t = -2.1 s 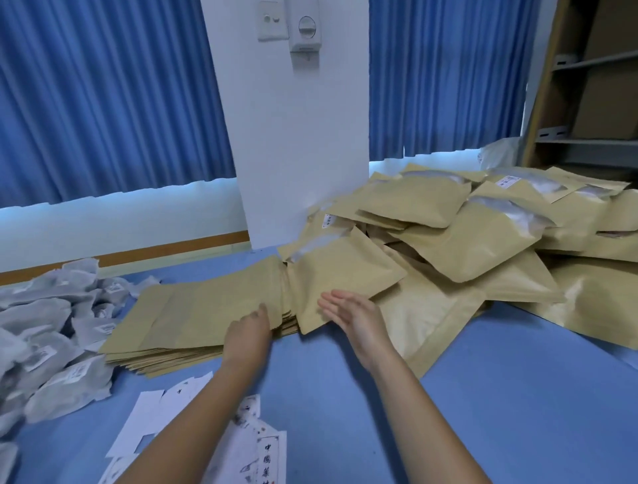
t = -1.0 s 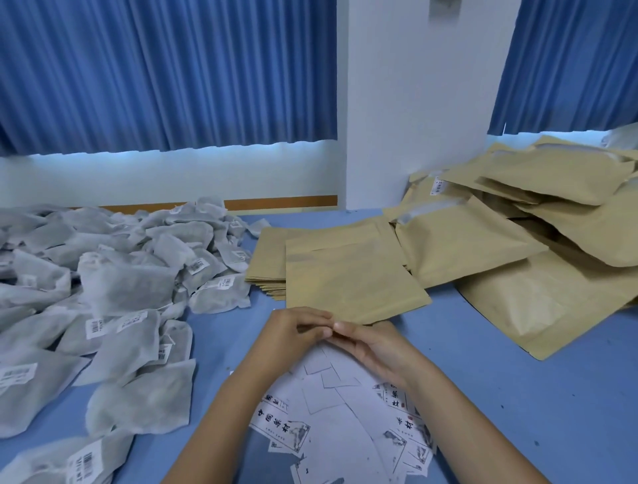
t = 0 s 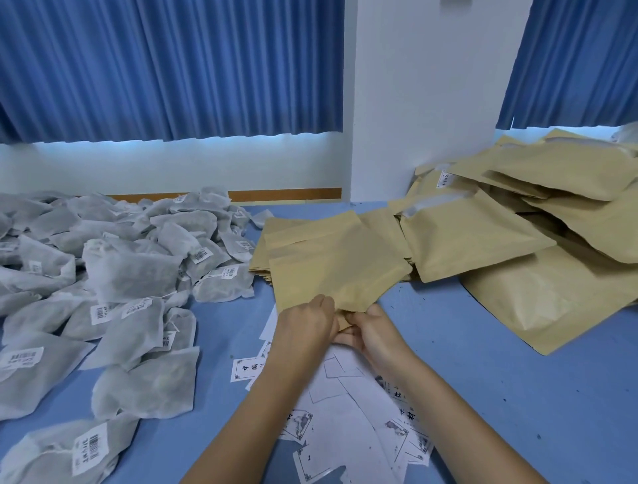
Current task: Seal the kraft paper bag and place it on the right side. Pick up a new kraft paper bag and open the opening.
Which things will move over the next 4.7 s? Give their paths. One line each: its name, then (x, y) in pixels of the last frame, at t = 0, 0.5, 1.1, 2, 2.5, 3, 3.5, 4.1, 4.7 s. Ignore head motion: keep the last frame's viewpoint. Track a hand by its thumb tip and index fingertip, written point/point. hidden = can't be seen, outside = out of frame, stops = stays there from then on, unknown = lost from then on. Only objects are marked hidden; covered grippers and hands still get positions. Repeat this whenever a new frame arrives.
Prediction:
plain kraft paper bag: (334, 266) (319, 272) (334, 257) (338, 262) (340, 263) (341, 251) (372, 245) (366, 243) (300, 257)
bunch of white sachets: (140, 363) (140, 363) (127, 365) (195, 339) (215, 298) (297, 311) (334, 268) (323, 278) hidden
left hand: (327, 334)/(321, 331) (313, 306)/(337, 291) (213, 345)/(179, 320) (248, 354)/(224, 306) (238, 289)/(219, 271) (288, 280)/(304, 295) (330, 253)/(350, 258) (324, 263)/(331, 270) (310, 280)/(297, 264)
right hand: (344, 320)/(329, 308) (365, 317)/(351, 303) (363, 297)/(353, 284) (361, 300)/(355, 288) (361, 300)/(353, 289) (349, 292)/(342, 290) (354, 292)/(339, 291) (352, 296)/(341, 293) (319, 300)/(306, 299)

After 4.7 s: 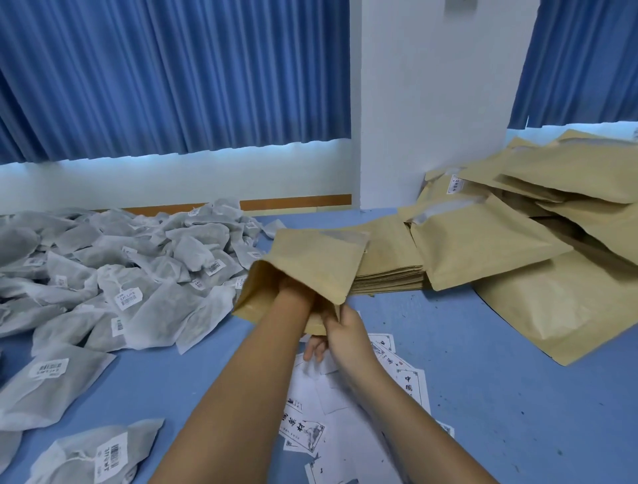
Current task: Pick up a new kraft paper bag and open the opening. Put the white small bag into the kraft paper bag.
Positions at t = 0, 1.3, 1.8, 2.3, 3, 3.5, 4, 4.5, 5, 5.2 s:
plain kraft paper bag: (309, 267) (349, 258) (347, 258) (353, 265) (336, 261) (335, 263) (340, 268) (343, 267) (347, 271) (349, 273)
white sachet: (206, 317) (385, 317) hidden hidden hidden hidden hidden hidden hidden hidden
left hand: (320, 290)/(307, 274) (361, 314)/(383, 295) (360, 298)/(371, 294) (355, 343)/(362, 338) (343, 279)/(334, 274) (333, 318)/(347, 281) (339, 325)/(348, 309) (346, 335)/(358, 303) (377, 320)/(386, 330) (358, 299)/(372, 318)
right hand: (329, 310)/(316, 310) (363, 311)/(358, 301) (365, 303)/(357, 296) (373, 300)/(361, 296) (357, 304)/(347, 298) (355, 299)/(341, 300) (371, 287)/(351, 296) (372, 290)/(354, 294) (374, 307)/(380, 311) (377, 302)/(377, 300)

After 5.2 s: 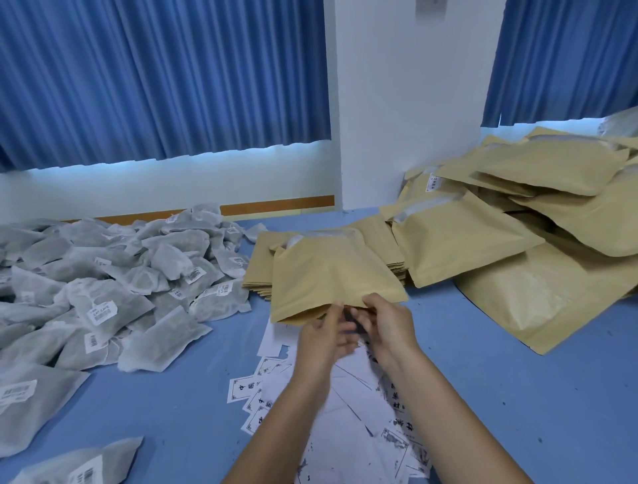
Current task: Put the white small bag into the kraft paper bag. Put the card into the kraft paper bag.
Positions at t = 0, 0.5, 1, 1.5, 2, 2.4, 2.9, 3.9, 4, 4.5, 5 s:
plain kraft paper bag: (331, 274) (321, 283) (318, 283) (328, 286) (329, 286) (337, 287) (351, 283) (348, 275) (367, 267) (540, 232) outside
left hand: (341, 300)/(356, 318) (326, 310)/(327, 310) (325, 310)/(328, 310) (333, 314)/(334, 310) (337, 316)/(339, 310) (341, 312)/(349, 315) (329, 314)/(332, 316) (300, 301)/(319, 306) (312, 292)/(331, 296) (456, 260)/(469, 264) outside
right hand: (360, 302)/(360, 301) (366, 308)/(367, 311) (379, 305)/(373, 311) (359, 308)/(363, 310) (344, 312)/(348, 310) (344, 311)/(350, 310) (348, 313)/(355, 311) (395, 306)/(388, 307) (416, 312)/(406, 309) (584, 309)/(587, 286) outside

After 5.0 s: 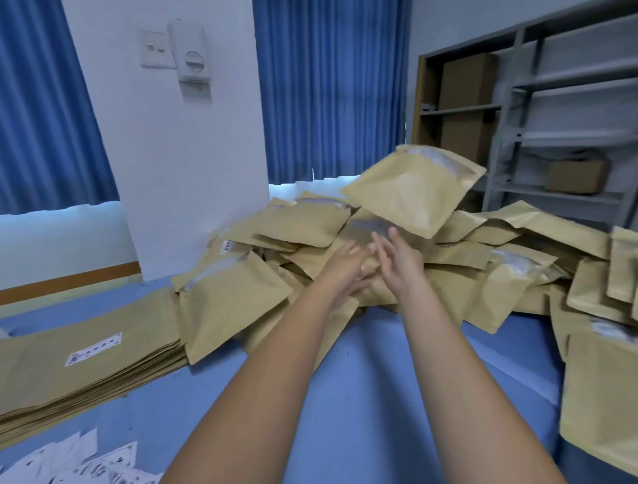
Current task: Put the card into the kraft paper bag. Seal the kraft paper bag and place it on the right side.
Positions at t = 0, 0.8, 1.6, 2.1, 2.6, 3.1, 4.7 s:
plain kraft paper bag: (414, 190) (440, 249) hidden hidden hidden hidden hidden
kraft paper bag with white label: (80, 354) (58, 364) (35, 402) (6, 407) outside (12, 410) (88, 352)
white sachets with barcode tags: outside outside outside outside outside outside (59, 402)
left hand: (374, 247)/(359, 243) (118, 385)/(98, 361) (49, 472)/(60, 450) (10, 471)/(25, 466) outside outside/(1, 444) (62, 395)/(59, 375)
right hand: (388, 232)/(382, 233) (195, 374)/(182, 365) (38, 440)/(15, 450) (14, 471)/outside (40, 473)/outside (90, 429)/(76, 426) (84, 421)/(60, 422)

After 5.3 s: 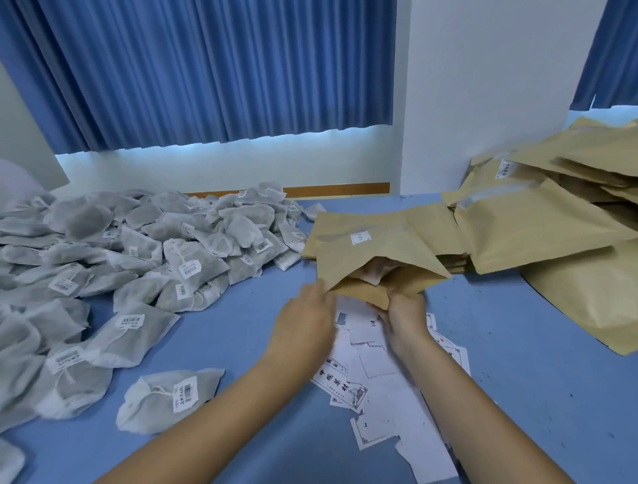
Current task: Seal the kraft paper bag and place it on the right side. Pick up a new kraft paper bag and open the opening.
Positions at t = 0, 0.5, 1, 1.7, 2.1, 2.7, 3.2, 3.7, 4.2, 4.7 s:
kraft paper bag with white label: (377, 254) (376, 257) (374, 255) (402, 227) (390, 228) (396, 233) (404, 233) (395, 238) (409, 243) (414, 247)
white sachet with barcode tag: (167, 400) (166, 394) (268, 326) (401, 237) hidden hidden hidden hidden hidden hidden
white sachet with barcode tag: (290, 237) (290, 237) (290, 237) (290, 237) (290, 237) (288, 242) (328, 236) (397, 253) (415, 251) (424, 252)
white printed card: hidden hidden hidden hidden hidden hidden hidden hidden (393, 356) (415, 329)
left hand: (322, 318)/(324, 308) (230, 377)/(224, 344) (402, 305)/(397, 300) (361, 242)/(371, 234) (365, 247)/(371, 242) (298, 255)/(298, 235) (316, 253)/(318, 224) (393, 258)/(389, 236) (408, 336)/(404, 317) (406, 326)/(413, 309)
right hand: (386, 295)/(379, 283) (385, 289)/(379, 280) (381, 297)/(372, 292) (391, 251)/(390, 238) (389, 258)/(380, 245) (403, 260)/(400, 252) (399, 262)/(394, 249) (398, 287)/(382, 279) (422, 278)/(416, 271) (430, 279)/(425, 270)

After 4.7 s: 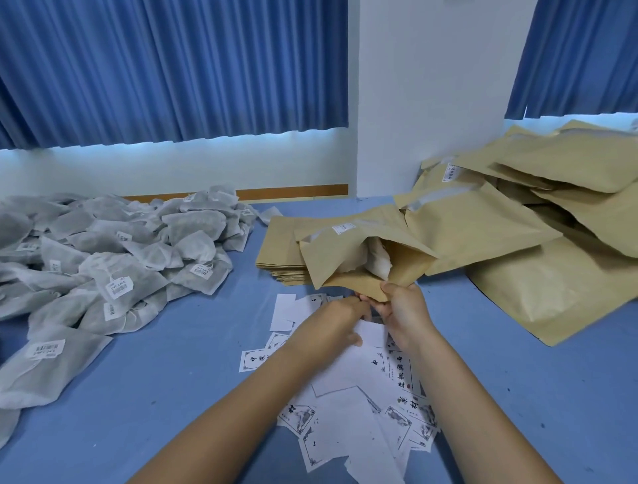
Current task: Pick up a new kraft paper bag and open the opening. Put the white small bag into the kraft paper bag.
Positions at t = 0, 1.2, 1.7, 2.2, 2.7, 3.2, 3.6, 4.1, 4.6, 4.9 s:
kraft paper bag with white label: (364, 251) (365, 244) (378, 244) (361, 247) (352, 256) (339, 265) (317, 266) (319, 267) (322, 268) (328, 269)
white printed card: (367, 335) hidden (387, 267) hidden hidden hidden hidden hidden hidden hidden
left hand: (358, 333)/(365, 315) (374, 263)/(386, 249) (351, 254)/(364, 249) (359, 285)/(373, 266) (343, 296)/(352, 289) (314, 284)/(308, 283) (290, 288)/(283, 290) (295, 291)/(289, 287) (300, 293)/(291, 286) (308, 296)/(303, 291)
right hand: (380, 284)/(375, 274) (370, 293)/(363, 276) (371, 290)/(365, 274) (370, 295)/(365, 285) (366, 265)/(342, 276) (370, 278)/(371, 277) (368, 286)/(367, 299) (359, 290)/(363, 296) (349, 289)/(353, 292) (345, 294)/(348, 293)

